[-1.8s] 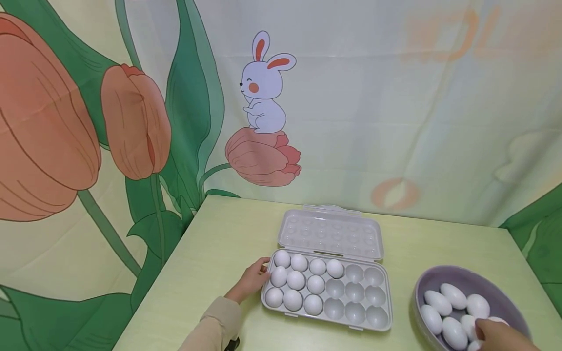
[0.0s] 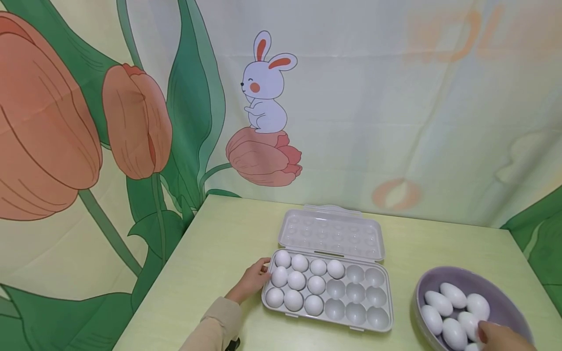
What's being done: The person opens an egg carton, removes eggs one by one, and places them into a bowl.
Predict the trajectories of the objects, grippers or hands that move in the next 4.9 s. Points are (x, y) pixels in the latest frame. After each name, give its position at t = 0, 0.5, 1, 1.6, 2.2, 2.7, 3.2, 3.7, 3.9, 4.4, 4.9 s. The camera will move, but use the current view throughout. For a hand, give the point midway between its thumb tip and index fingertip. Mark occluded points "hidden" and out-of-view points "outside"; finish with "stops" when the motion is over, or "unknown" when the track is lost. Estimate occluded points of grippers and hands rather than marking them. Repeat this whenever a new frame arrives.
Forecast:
white egg: (335, 268) (335, 268) (335, 268) (335, 268) (335, 267) (335, 267) (341, 261) (378, 260) (400, 266) (435, 297) (447, 322)

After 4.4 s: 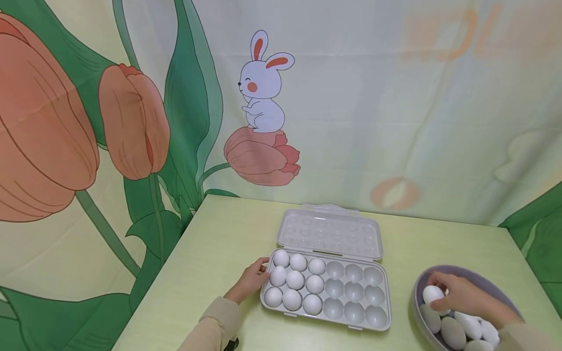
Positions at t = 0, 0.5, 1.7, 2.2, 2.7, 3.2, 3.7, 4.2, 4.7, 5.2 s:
white egg: (433, 295) (445, 320) (442, 334) (440, 334) (438, 333) (434, 330) (439, 333) stops
right hand: (405, 284) (419, 305) (418, 317) (416, 317) (414, 316) (411, 312) (400, 293) (344, 280) (305, 291) (300, 291)

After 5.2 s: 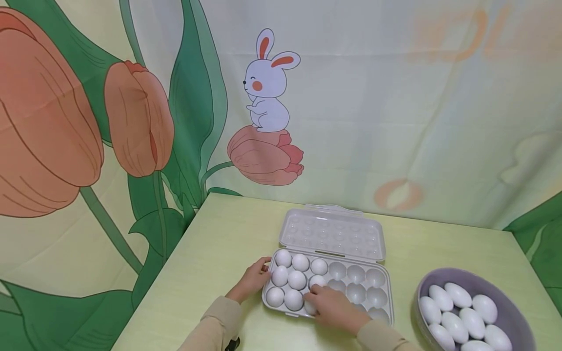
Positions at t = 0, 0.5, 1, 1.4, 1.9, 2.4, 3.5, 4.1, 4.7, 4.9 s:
white egg: (312, 305) (311, 305) (312, 301) (331, 284) (384, 268) (429, 287) (466, 337) (466, 345) stops
right hand: (302, 291) (302, 290) (302, 286) (320, 273) (364, 259) (401, 274) (439, 318) (440, 328) (433, 331) (433, 331)

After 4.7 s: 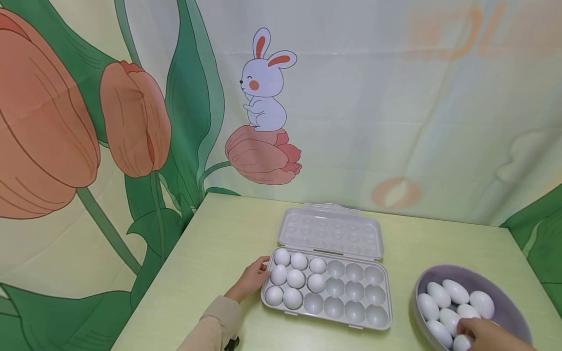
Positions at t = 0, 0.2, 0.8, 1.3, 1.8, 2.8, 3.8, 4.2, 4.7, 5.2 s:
white egg: (316, 283) (316, 283) (316, 283) (316, 283) (316, 283) (316, 283) (314, 283) (315, 280) (349, 271) (390, 266)
right hand: (431, 328) (431, 328) (432, 326) (432, 324) (418, 299) (305, 271) (302, 271) (304, 268) (335, 259) (370, 255)

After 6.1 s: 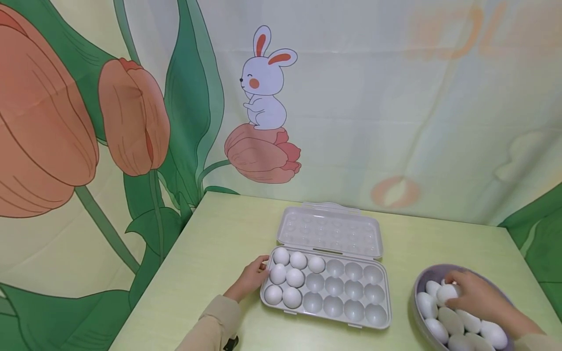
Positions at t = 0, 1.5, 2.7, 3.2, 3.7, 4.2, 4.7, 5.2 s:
white egg: (447, 294) (484, 342) hidden hidden hidden hidden hidden hidden
right hand: (419, 281) (456, 323) unknown

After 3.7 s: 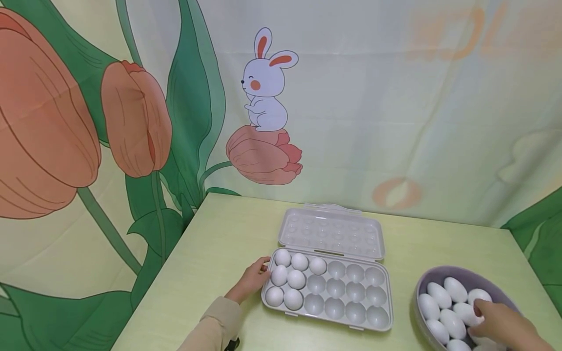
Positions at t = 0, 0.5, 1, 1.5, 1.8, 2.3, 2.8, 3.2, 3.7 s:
white egg: (318, 265) (318, 265) (318, 265) (318, 265) (317, 265) (317, 265) (333, 253) (362, 251) (410, 264)
right hand: (442, 308) (378, 265) (329, 255) (308, 254) (306, 255) (306, 254) (320, 247) (347, 245) (385, 257)

